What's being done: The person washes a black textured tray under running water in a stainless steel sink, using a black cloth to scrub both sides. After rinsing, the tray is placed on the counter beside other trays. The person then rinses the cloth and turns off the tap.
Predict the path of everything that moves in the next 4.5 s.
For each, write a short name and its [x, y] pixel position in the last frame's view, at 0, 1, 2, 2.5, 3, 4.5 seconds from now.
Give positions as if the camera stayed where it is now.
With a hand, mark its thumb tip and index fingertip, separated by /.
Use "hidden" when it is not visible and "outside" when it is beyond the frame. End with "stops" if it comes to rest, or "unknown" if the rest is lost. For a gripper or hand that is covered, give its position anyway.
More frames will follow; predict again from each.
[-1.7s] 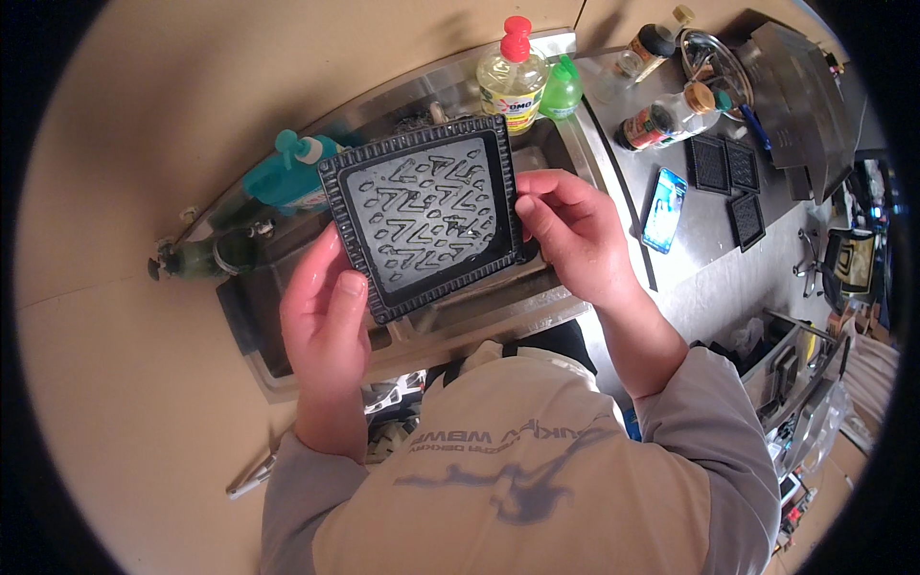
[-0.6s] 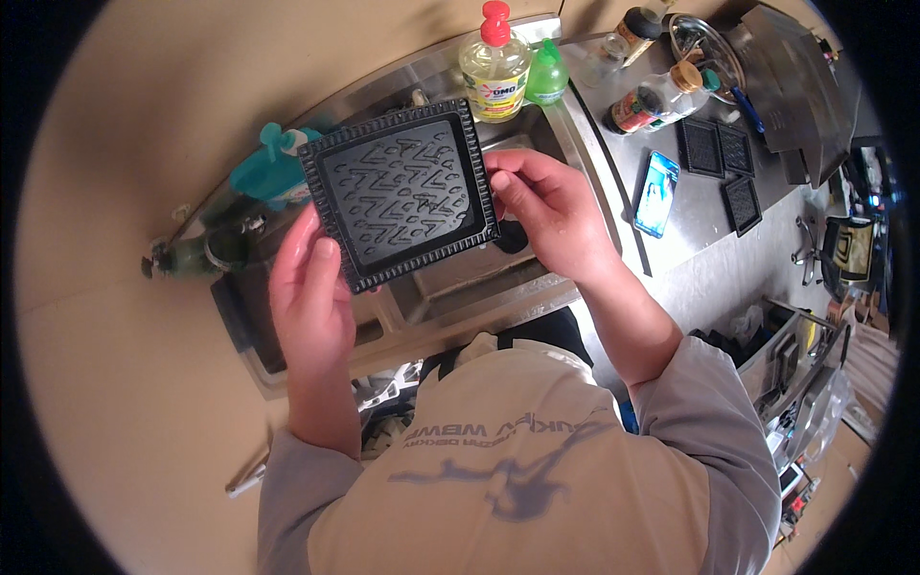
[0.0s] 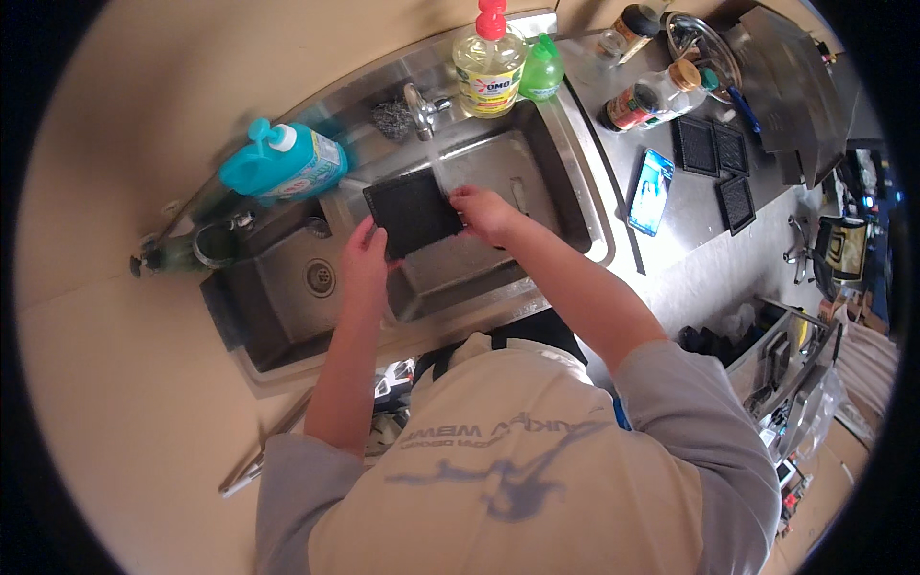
black textured square tray: [413, 213] [480, 226] [475, 181] [446, 224] [475, 206] [467, 208]
left hand: [380, 229]/[374, 215] [443, 219]/[453, 224] [443, 191]/[455, 190] [455, 221]/[447, 217] [464, 200]/[455, 200] [398, 204]/[392, 178]
right hand: [447, 202]/[441, 200] [507, 218]/[506, 219] [494, 177]/[498, 174] [426, 179]/[424, 188] [443, 145]/[436, 125] [477, 226]/[484, 220]

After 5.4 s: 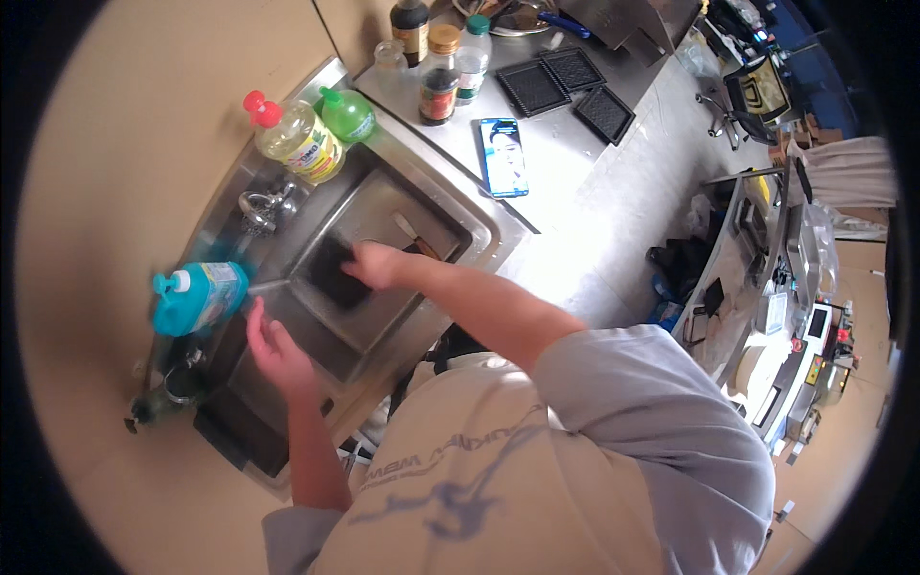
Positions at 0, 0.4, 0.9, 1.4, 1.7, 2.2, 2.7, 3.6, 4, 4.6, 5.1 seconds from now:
black textured square tray: [336, 273] [406, 266] [578, 177] [565, 152] [572, 138] stops
left hand: [278, 324]/[263, 304] [384, 301]/[382, 285] [553, 197]/[547, 191] [552, 175]/[539, 171] [554, 162]/[540, 154] [436, 261]/[427, 257] [394, 269]/[392, 268] [337, 257]/[328, 253] [339, 245]/[332, 243] [337, 243]/[331, 242] [337, 248]/[330, 252]
right hand: [345, 280]/[352, 271] [417, 254]/[426, 252] [595, 117]/[582, 93] [591, 103]/[575, 83] [596, 95]/[583, 77] [558, 207]/[556, 207] [443, 275]/[444, 272] [298, 207]/[291, 191] [306, 212]/[289, 190] [308, 214]/[291, 191] [316, 233]/[311, 206]

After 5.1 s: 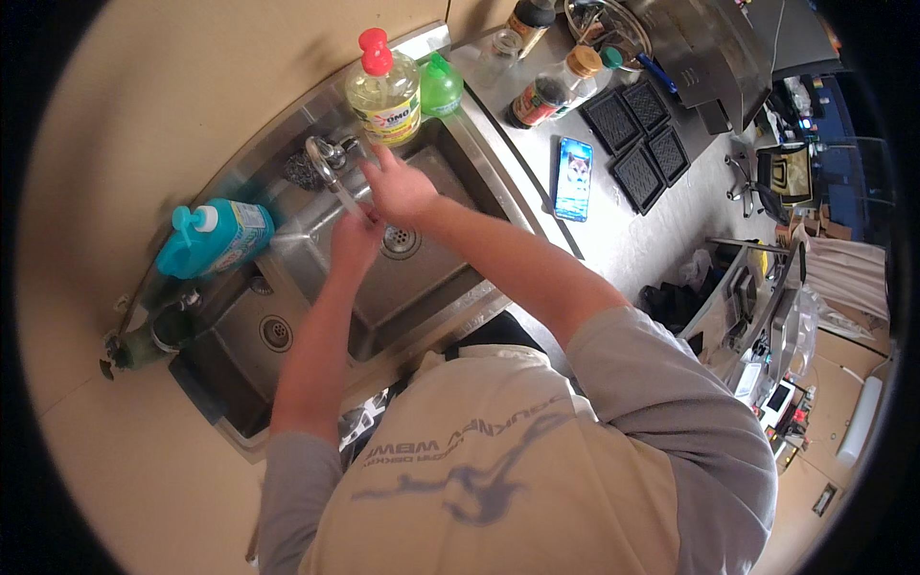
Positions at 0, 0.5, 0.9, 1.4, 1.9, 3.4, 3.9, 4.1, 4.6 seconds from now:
black cloth: hidden [374, 253] [376, 228] [374, 230] [376, 232] [361, 224] [369, 224] [389, 212] [390, 235]
left hand: [382, 219]/[373, 221] [368, 235]/[360, 232] [377, 244]/[374, 237] [374, 239]/[370, 231] [371, 241]/[368, 230] [352, 222]/[380, 212] [374, 229]/[375, 221] [366, 225]/[368, 223] [361, 209]/[360, 212]
right hand: [367, 199]/[367, 168] [371, 237]/[372, 242] [375, 235]/[381, 228] [382, 232]/[384, 217] [379, 247]/[373, 233] [366, 231]/[366, 221] [376, 227]/[380, 217] [388, 214]/[389, 202] [382, 216]/[378, 215]

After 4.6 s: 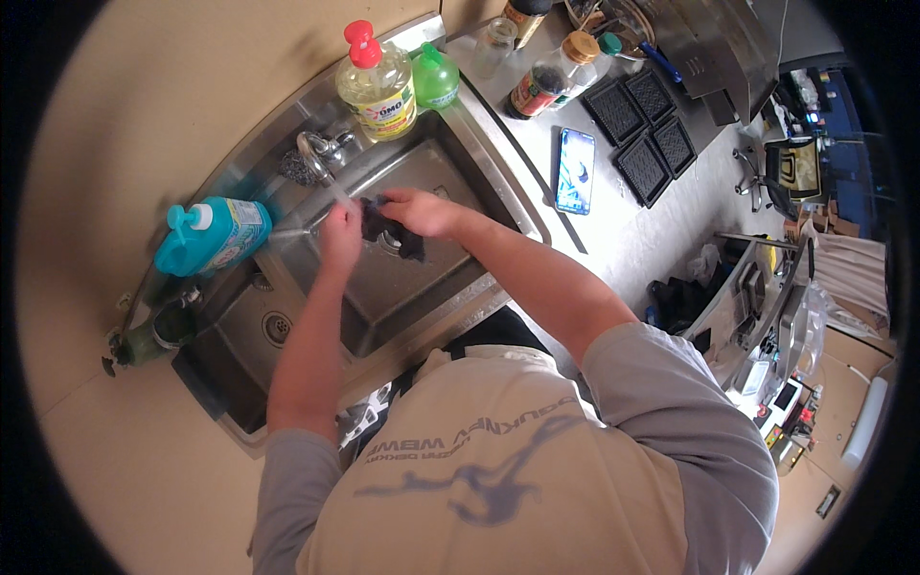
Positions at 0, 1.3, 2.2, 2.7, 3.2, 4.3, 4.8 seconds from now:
black cloth: [388, 230] [364, 244] [359, 234] [374, 244] [374, 238] [361, 210] [363, 213]
left hand: [358, 203]/[358, 207] [339, 224]/[366, 213] [339, 219]/[374, 205] [343, 215]/[377, 201] [387, 235]/[375, 219] [360, 217]/[378, 213] [354, 204]/[381, 190]
right hand: [378, 210]/[375, 209] [353, 212]/[349, 222] [364, 230]/[355, 218] [362, 223]/[352, 227] [364, 209]/[363, 209] [357, 216]/[361, 210] [353, 215]/[356, 212]

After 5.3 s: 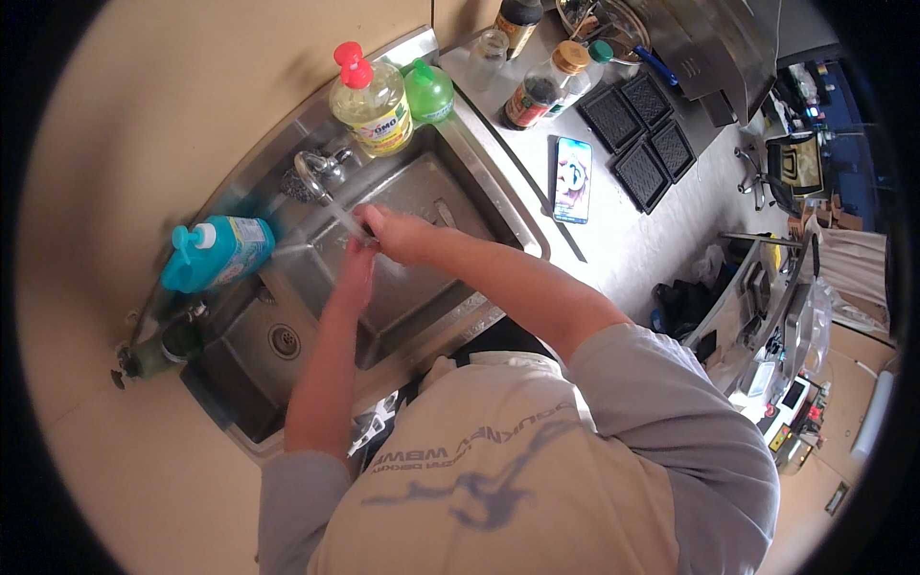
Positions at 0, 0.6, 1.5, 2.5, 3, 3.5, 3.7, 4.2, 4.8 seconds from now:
black cloth: [367, 231] [358, 235] [349, 246] [370, 237] [373, 233] [369, 228] [370, 232] [374, 247] hidden
left hand: [375, 234]/[375, 217] [338, 241]/[342, 240] [345, 228]/[371, 214] [384, 237]/[381, 219] [373, 237]/[370, 210] [389, 235]/[371, 214] [388, 235]/[381, 226] [385, 256]/[382, 249] [410, 298]/[412, 293]
right hand: [377, 242]/[361, 216] [376, 234]/[376, 229] [354, 248]/[353, 241] [388, 235]/[373, 227] [388, 244]/[377, 221] [377, 236]/[374, 210] [369, 225]/[374, 187] [334, 176]/[334, 139] [397, 283]/[385, 273]

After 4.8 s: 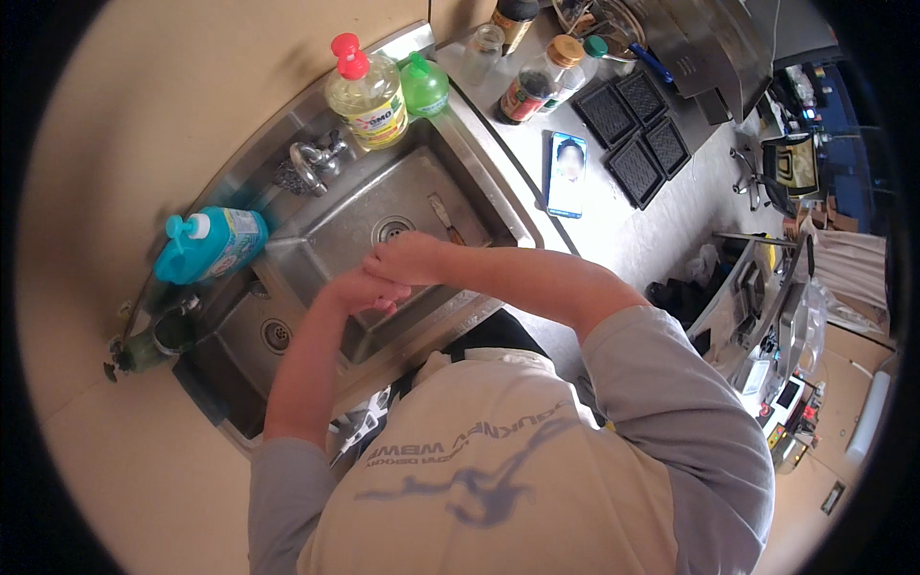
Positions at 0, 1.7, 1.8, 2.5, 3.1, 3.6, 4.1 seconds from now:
black cloth: hidden hidden hidden [331, 257] [410, 251] [334, 295] [374, 352]
left hand: [403, 291]/[405, 286] [400, 266]/[394, 256] [394, 267]/[386, 253] [337, 268]/[320, 245] [387, 274]/[376, 247] [322, 301]/[322, 282] [337, 374]/[328, 348]
right hand: [390, 276]/[378, 266] [401, 273]/[401, 270] [406, 278]/[405, 275] [367, 268]/[363, 260] [404, 255]/[415, 247] [373, 288]/[361, 261] [413, 330]/[407, 315]

